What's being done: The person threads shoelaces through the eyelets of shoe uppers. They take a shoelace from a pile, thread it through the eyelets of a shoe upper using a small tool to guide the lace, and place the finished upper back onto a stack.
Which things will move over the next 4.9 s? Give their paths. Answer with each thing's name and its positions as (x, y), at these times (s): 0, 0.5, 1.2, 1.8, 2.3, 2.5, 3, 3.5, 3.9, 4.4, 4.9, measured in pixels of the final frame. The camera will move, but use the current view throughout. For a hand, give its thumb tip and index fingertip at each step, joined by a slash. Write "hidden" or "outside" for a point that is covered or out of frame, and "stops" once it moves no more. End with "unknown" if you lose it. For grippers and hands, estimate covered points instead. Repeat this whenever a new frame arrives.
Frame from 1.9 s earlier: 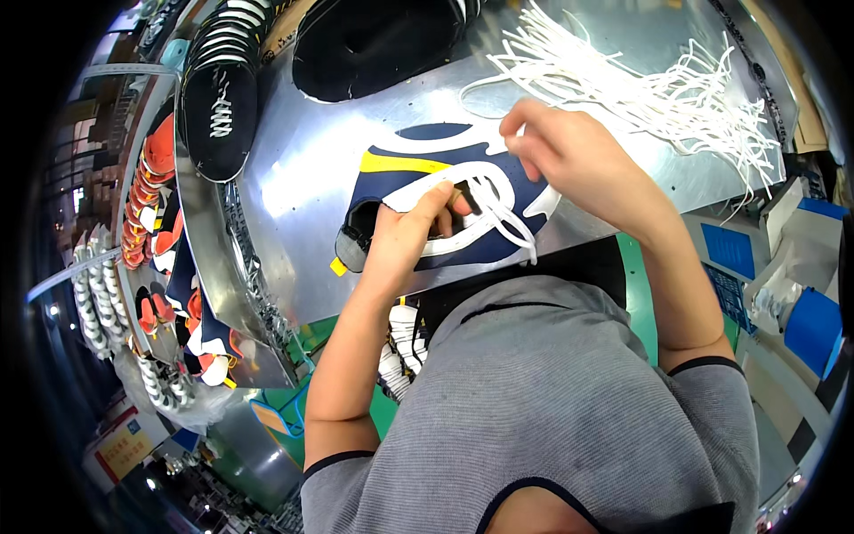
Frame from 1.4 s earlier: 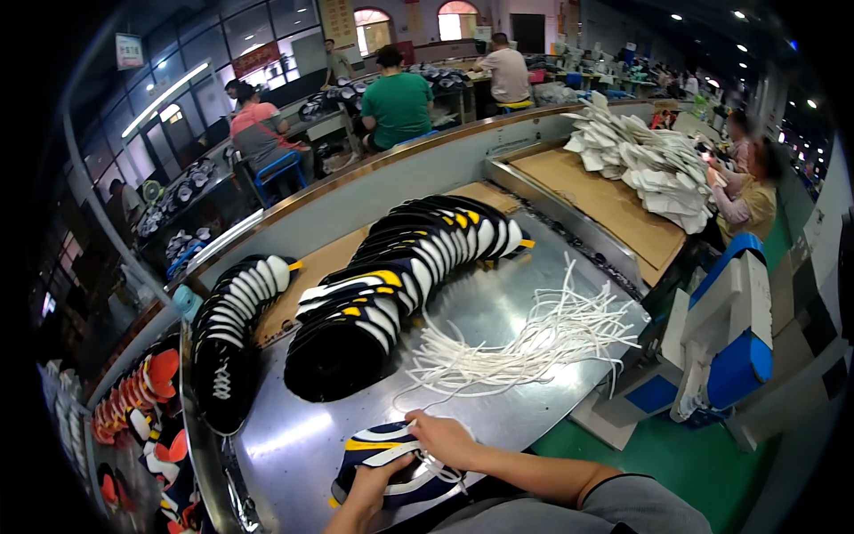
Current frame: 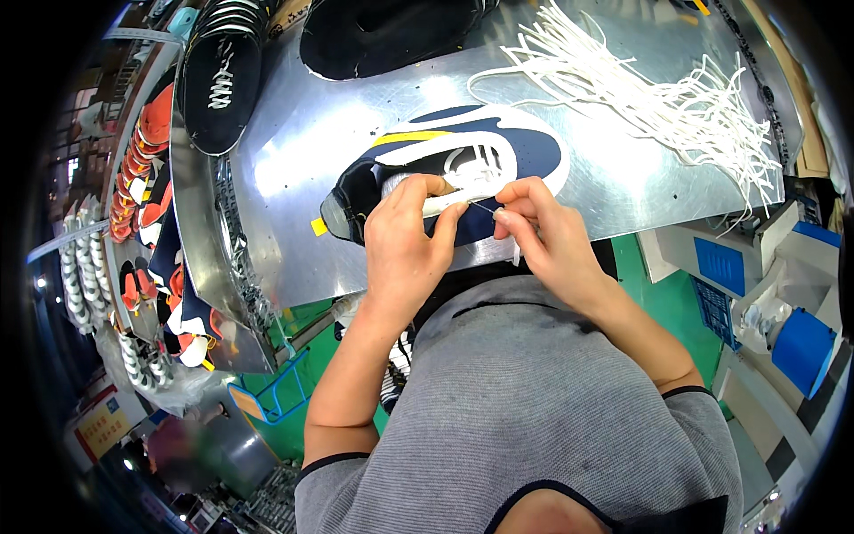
navy, white and yellow shoe upper: (447, 171) (435, 178) (444, 201) (436, 201) (439, 210) (442, 207) (453, 223) (450, 223) (454, 218) (456, 202) (465, 189)
white shoelace: (478, 167) (463, 176) (499, 209) (478, 252) (497, 264) (500, 265) (498, 235) (499, 235) (493, 240) (497, 198) (493, 179)
small lacing hook tool: (496, 211) (523, 204) (568, 192) (497, 197) (495, 223) (499, 224) (514, 181) (529, 199) (494, 204) (559, 167) (549, 137)
left hand: (460, 203)/(440, 192) (463, 216)/(456, 197) (473, 251)/(463, 242) (460, 259)/(463, 258) (465, 267)/(463, 266) (470, 267)/(469, 266) (471, 232)/(420, 163) (469, 214)/(442, 186) (459, 218)/(438, 184) (439, 200)/(421, 162) (413, 218)/(395, 187)
right hand: (504, 214)/(506, 203) (479, 197)/(486, 187) (530, 200)/(533, 191) (471, 221)/(457, 202) (491, 243)/(494, 230) (486, 253)/(495, 241) (471, 204)/(477, 201) (494, 202)/(503, 178) (486, 209)/(500, 195) (534, 174)/(529, 150) (516, 146)/(530, 136)

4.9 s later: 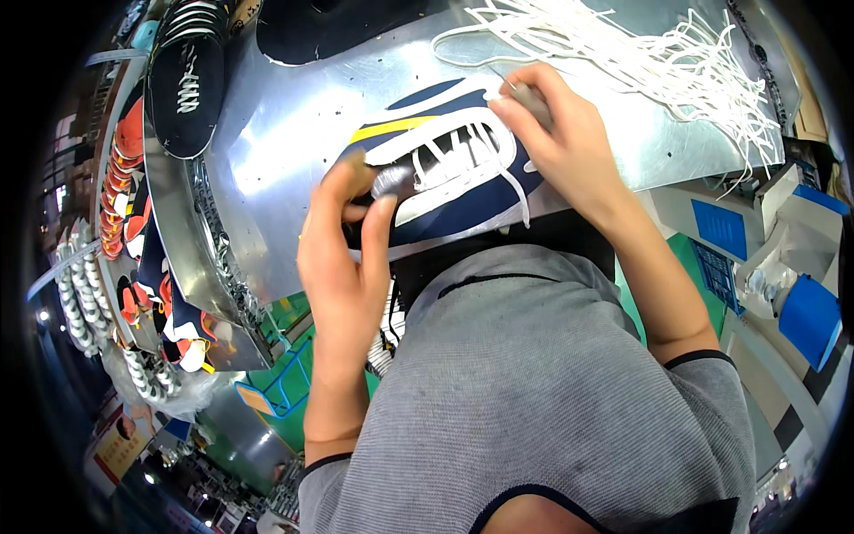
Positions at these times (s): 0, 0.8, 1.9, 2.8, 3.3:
navy, white and yellow shoe upper: (438, 163) (387, 123) (395, 100) (408, 137) (416, 135)
white shoelace: (470, 150) (453, 130) (456, 112) (458, 121) (454, 121)
small lacing hook tool: (527, 99) (496, 142) (502, 166) (505, 104) (512, 175)
left hand: (384, 199)/(362, 169) (444, 179)/(436, 163) (419, 154)/(417, 132) (453, 169)/(428, 146) (457, 160)/(426, 152)
right hand: (490, 111)/(506, 99) (460, 155)/(465, 151) (467, 189)/(472, 195) (463, 103)/(465, 98) (491, 172)/(504, 165)

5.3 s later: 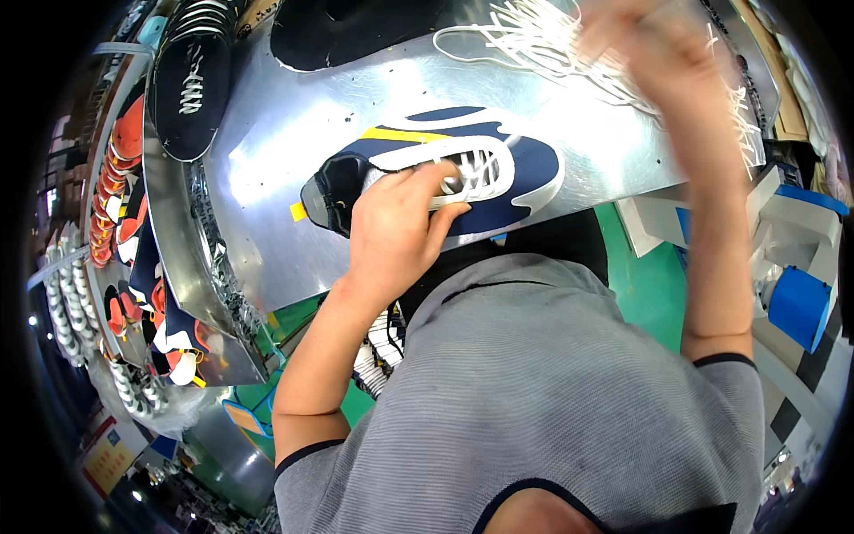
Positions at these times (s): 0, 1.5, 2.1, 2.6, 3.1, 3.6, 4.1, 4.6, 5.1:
navy, white and yellow shoe upper: (438, 168) (418, 180) (433, 165) (450, 171) (448, 153) (439, 164) (436, 157) (447, 173) (448, 190)
white shoelace: (474, 168) (466, 187) (466, 162) (462, 162) (473, 152) (469, 156) (469, 142) (480, 165) (479, 182)
small lacing hook tool: hidden hidden (508, 126) (495, 157) (526, 200) (510, 165) (496, 198) (493, 155) (489, 115)
left hand: (462, 205)/(450, 177) (443, 172)/(431, 141) (437, 155)/(390, 118) (449, 162)/(429, 126) (432, 159)/(401, 120) (443, 203)/(432, 177) (457, 189)/(434, 175) (461, 214)/(452, 191) (437, 227)/(452, 222)
right hand: (574, 60)/(552, 52) (463, 169)/(473, 151) (485, 131)/(484, 113) (472, 171)/(461, 159) (491, 212)/(482, 194) (465, 184)/(469, 188) (490, 199)/(500, 189) (501, 194)/(505, 197) (479, 123)/(482, 113)

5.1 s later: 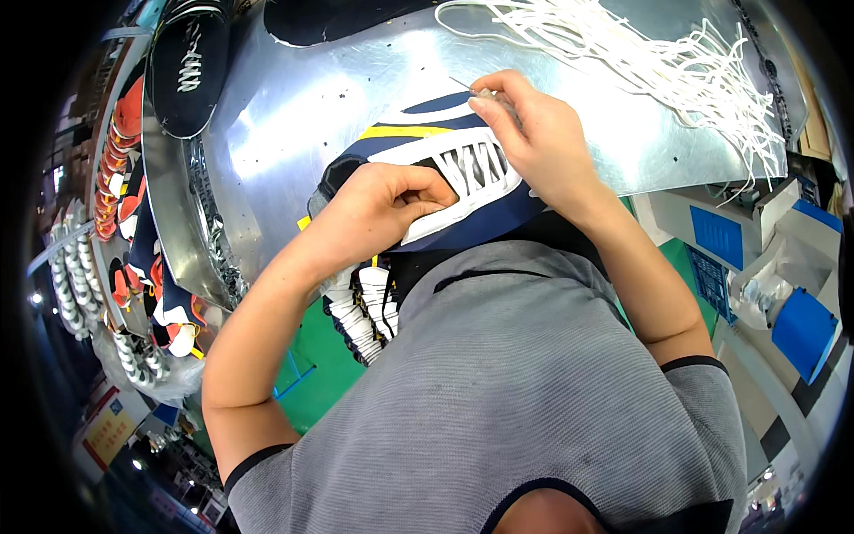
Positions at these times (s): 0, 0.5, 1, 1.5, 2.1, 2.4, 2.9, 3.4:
white shoelace: (474, 167) (468, 160) (473, 150) (470, 152) (463, 152) stops
small lacing hook tool: (487, 96) (517, 110) (510, 112) (504, 111) (502, 113) stops
left hand: (428, 212)/(445, 207) (395, 165)/(391, 166) (423, 144)/(415, 141) (399, 151)/(395, 150) (422, 149)/(418, 143) (423, 147)/(418, 140) (424, 143)/(419, 144) (417, 150)/(411, 157)
right hand: (475, 104)/(481, 93) (479, 111)/(484, 99) (477, 119)/(478, 108) stops

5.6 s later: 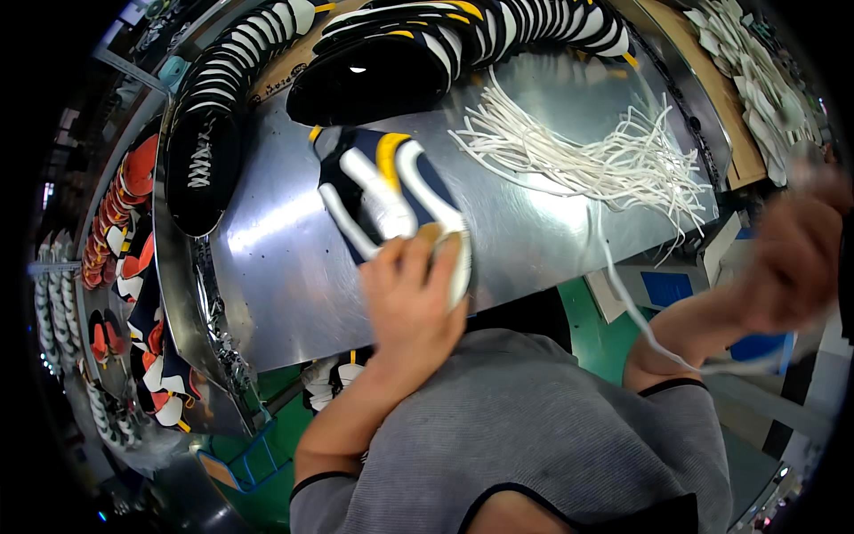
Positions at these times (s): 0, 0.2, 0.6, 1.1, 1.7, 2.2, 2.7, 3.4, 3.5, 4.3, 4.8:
navy, white and yellow shoe upper: (390, 207) (406, 204) (360, 260) (383, 247) (376, 257) (378, 286) (366, 258) (302, 172) (246, 165) (360, 246) (372, 247)
white shoelace: (634, 314) (522, 293) (436, 240) (445, 257) (446, 274) (447, 291) (428, 290) (385, 229) (382, 225) (412, 235) (406, 220)
small lacing hook tool: hidden hidden hidden (462, 234) (456, 251) hidden hidden hidden hidden (425, 198) (445, 259)
left hand: (458, 285)/(454, 237) (446, 269)/(435, 228) (379, 208)/(377, 259) (393, 224)/(428, 219) (417, 250)/(418, 236) (423, 279)/(420, 249) (382, 261)/(375, 244) (304, 206)/(289, 190) (250, 169)/(238, 154) (409, 245)/(390, 255) (408, 238)/(387, 250)

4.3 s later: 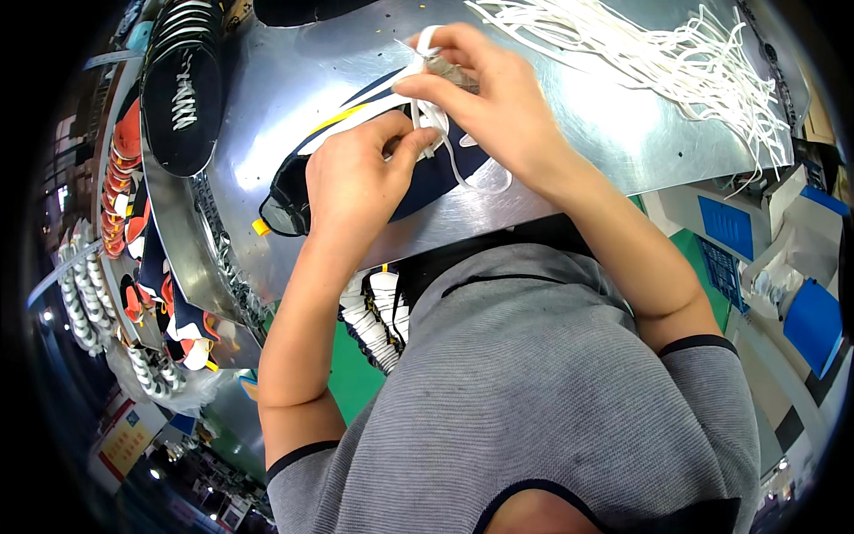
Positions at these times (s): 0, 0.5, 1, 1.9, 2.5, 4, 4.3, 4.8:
navy, white and yellow shoe upper: (374, 140) (391, 139) (406, 148) (364, 130) (367, 151) (420, 118) (394, 142) (403, 133)
white shoelace: (434, 120) (425, 102) (442, 113) (466, 210) (449, 204) (481, 140) (466, 141) (473, 147)
small lacing hook tool: (450, 72) (480, 153) hidden hidden (514, 88) (527, 91) (511, 86) (481, 97)
left hand: (432, 135)/(408, 148) (430, 126)/(405, 141) (443, 159)/(441, 141) (392, 176)/(399, 158) (429, 177)/(429, 173) (433, 110)/(420, 98) (388, 107)/(403, 130) (438, 111)/(421, 108)
right hand: (411, 83)/(422, 57) (469, 151)/(475, 154) (470, 152)/(486, 132) (527, 71)/(535, 82) (452, 112)/(502, 99) (473, 101)/(463, 97) (463, 104)/(464, 81) (454, 121)/(471, 84)

